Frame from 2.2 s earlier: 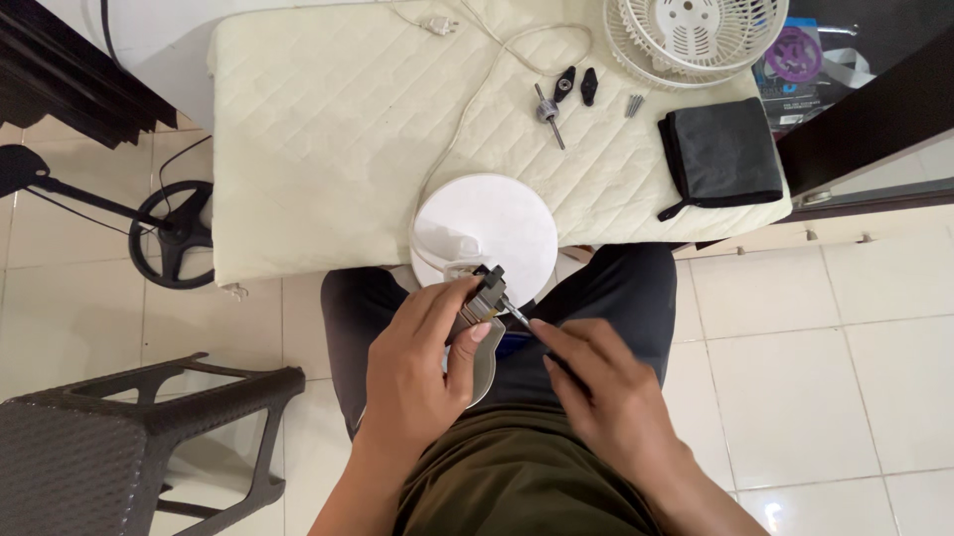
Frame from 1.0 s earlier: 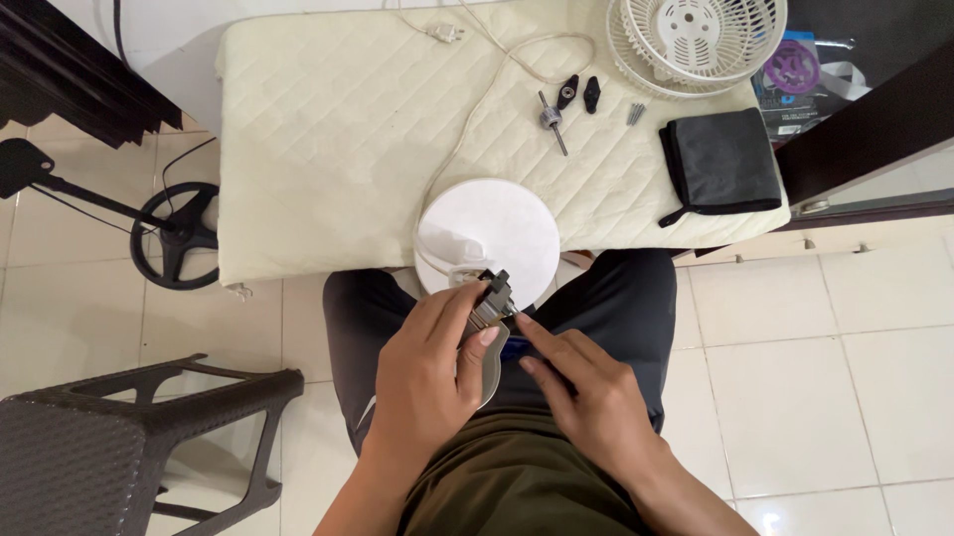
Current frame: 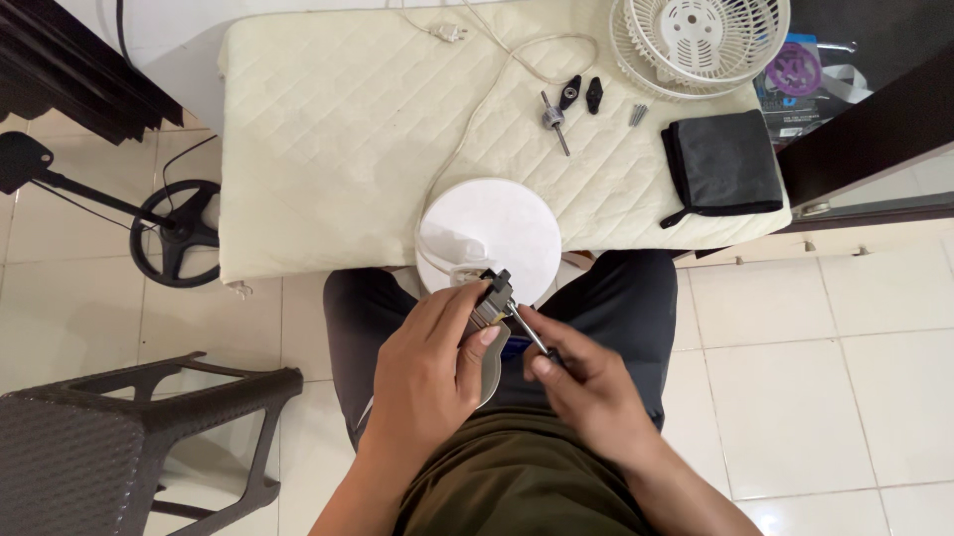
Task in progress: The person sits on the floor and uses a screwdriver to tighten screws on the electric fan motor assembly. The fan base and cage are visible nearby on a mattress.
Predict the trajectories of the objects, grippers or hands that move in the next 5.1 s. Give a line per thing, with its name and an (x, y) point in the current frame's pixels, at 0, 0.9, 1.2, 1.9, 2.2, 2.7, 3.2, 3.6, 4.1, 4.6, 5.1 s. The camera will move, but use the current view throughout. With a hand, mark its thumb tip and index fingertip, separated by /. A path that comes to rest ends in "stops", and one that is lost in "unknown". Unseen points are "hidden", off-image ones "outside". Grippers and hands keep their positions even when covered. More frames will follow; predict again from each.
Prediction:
right hand: (537, 362)/(530, 308) (532, 365)/(526, 314) (544, 364)/(529, 318) (530, 368)/(522, 312) (539, 389)/(525, 320) (543, 364)/(528, 314) (551, 370)/(525, 325) (544, 355)/(530, 316) (553, 353)/(525, 318) (536, 357)/(528, 320) (551, 356)/(522, 318)

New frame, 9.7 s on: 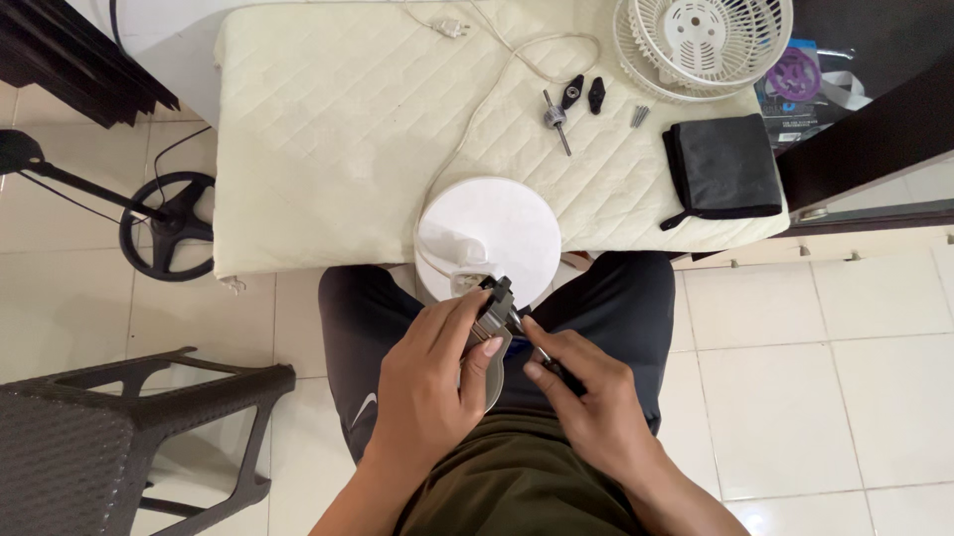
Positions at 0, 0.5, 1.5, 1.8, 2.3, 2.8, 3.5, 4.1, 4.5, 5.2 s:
right hand: (531, 372)/(529, 322) (534, 360)/(530, 311) (539, 362)/(535, 324) (540, 368)/(526, 325) (542, 362)/(525, 324) (548, 391)/(526, 333) (542, 368)/(532, 315) (537, 372)/(535, 319) (537, 370)/(536, 320) (545, 369)/(526, 326)

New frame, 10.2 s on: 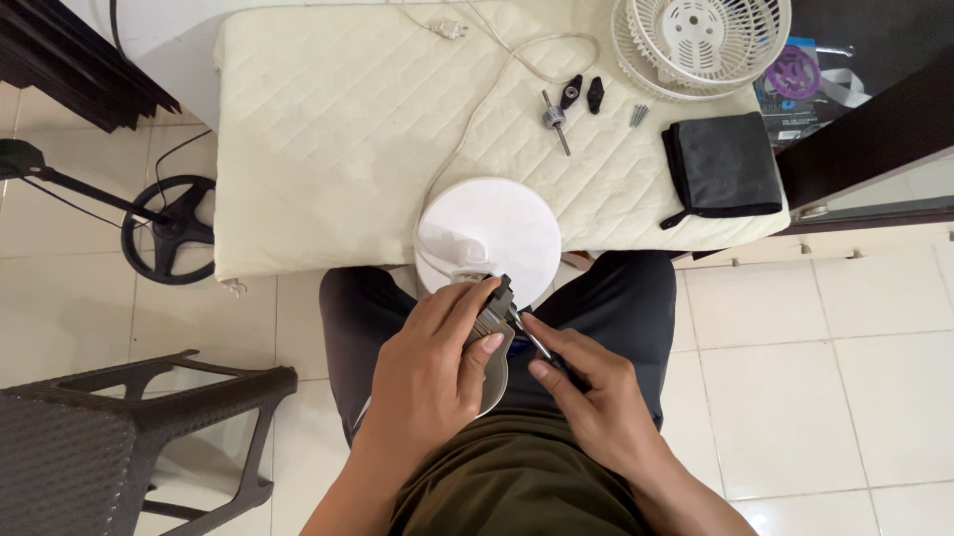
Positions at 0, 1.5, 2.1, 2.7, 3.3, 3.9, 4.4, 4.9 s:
black-handled screwdriver: (546, 353) (581, 337) (551, 321) (549, 317) (549, 318) (547, 317) (554, 324) (563, 323)
metal fan motor assembly: (490, 305) (479, 255) (485, 264) stops
left hand: (497, 331)/(492, 278) (487, 259)/(486, 228) (493, 267)/(492, 235) (492, 274)/(491, 239) stops
right hand: (535, 369)/(530, 316) (577, 358)/(571, 306) (543, 337)/(538, 287) (540, 333)/(533, 288) (535, 335)/(532, 287) (550, 326)/(529, 290) (549, 348)/(539, 295) (556, 344)/(554, 299)

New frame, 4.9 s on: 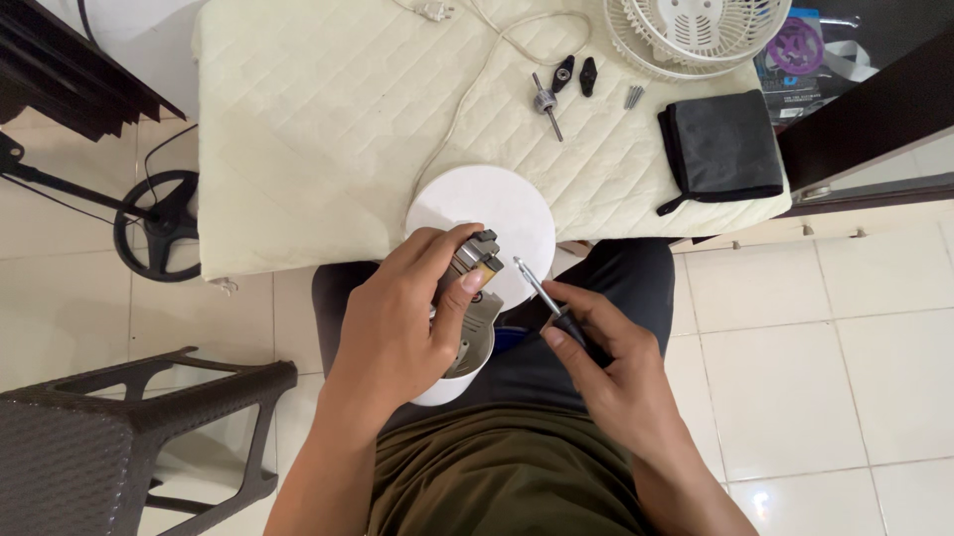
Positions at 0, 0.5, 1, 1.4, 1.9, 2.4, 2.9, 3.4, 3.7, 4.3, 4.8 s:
black-handled screwdriver: (558, 313) (547, 315) (546, 316) (544, 322) (547, 326) (541, 331) stops
metal fan motor assembly: (471, 261) (475, 269) (475, 275) (476, 279) (479, 288) (477, 293) stops
left hand: (477, 270)/(477, 230) (483, 282)/(482, 239) (483, 293)/(480, 246) (480, 300)/(480, 249) (484, 306)/(481, 258) (478, 312)/(476, 258) stops
right hand: (550, 334)/(548, 288) (540, 336)/(537, 288) (544, 334)/(536, 298) (552, 338)/(532, 301) (533, 345)/(522, 297) (541, 350)/(528, 298) (539, 359)/(541, 292) (533, 346)/(522, 305) (541, 340)/(525, 296) (538, 353)/(531, 310) (549, 336)/(523, 314)

